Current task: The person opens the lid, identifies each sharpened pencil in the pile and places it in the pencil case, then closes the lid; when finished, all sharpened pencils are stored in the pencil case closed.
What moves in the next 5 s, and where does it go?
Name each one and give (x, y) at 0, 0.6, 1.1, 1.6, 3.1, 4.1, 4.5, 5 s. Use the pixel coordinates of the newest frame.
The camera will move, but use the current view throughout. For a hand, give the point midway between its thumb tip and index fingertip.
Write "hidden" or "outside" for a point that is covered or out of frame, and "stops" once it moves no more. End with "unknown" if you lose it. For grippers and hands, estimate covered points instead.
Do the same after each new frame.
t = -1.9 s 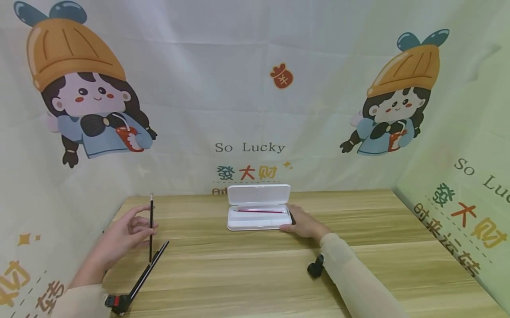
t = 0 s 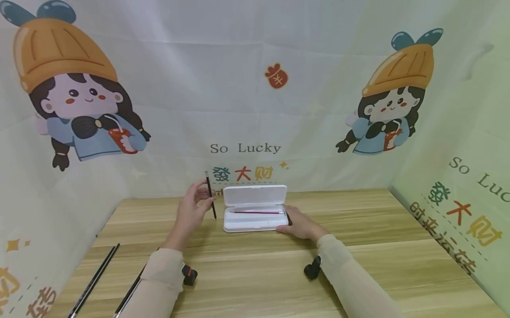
black pencil with eraser: (211, 195) (224, 195) (228, 198) (238, 197) (253, 209) stops
left hand: (209, 187) (222, 186) (226, 190) (236, 191) (225, 206) (158, 234) (146, 251) (149, 260)

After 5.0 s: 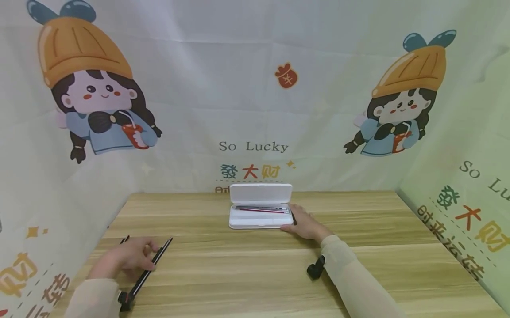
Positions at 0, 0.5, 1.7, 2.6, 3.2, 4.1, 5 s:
dark pencil with gold end: (147, 272) (146, 272) (158, 246) (174, 220) (186, 207) (217, 193) (232, 196)
left hand: (158, 252) (159, 252) (168, 228) (178, 205) (187, 195) (214, 184) (230, 186)

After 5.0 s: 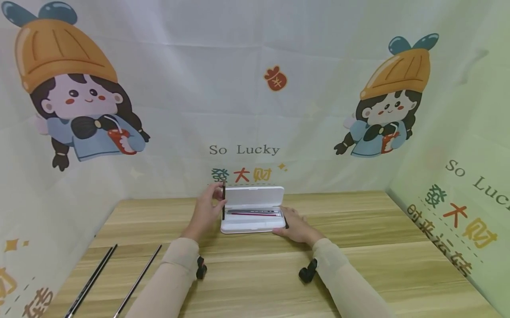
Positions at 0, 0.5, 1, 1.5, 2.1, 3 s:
dark pencil with gold end: (224, 200) (234, 201) (253, 215) (253, 215) (253, 215) hidden
left hand: (222, 190) (232, 195) (227, 193) (223, 189) (222, 197) unknown

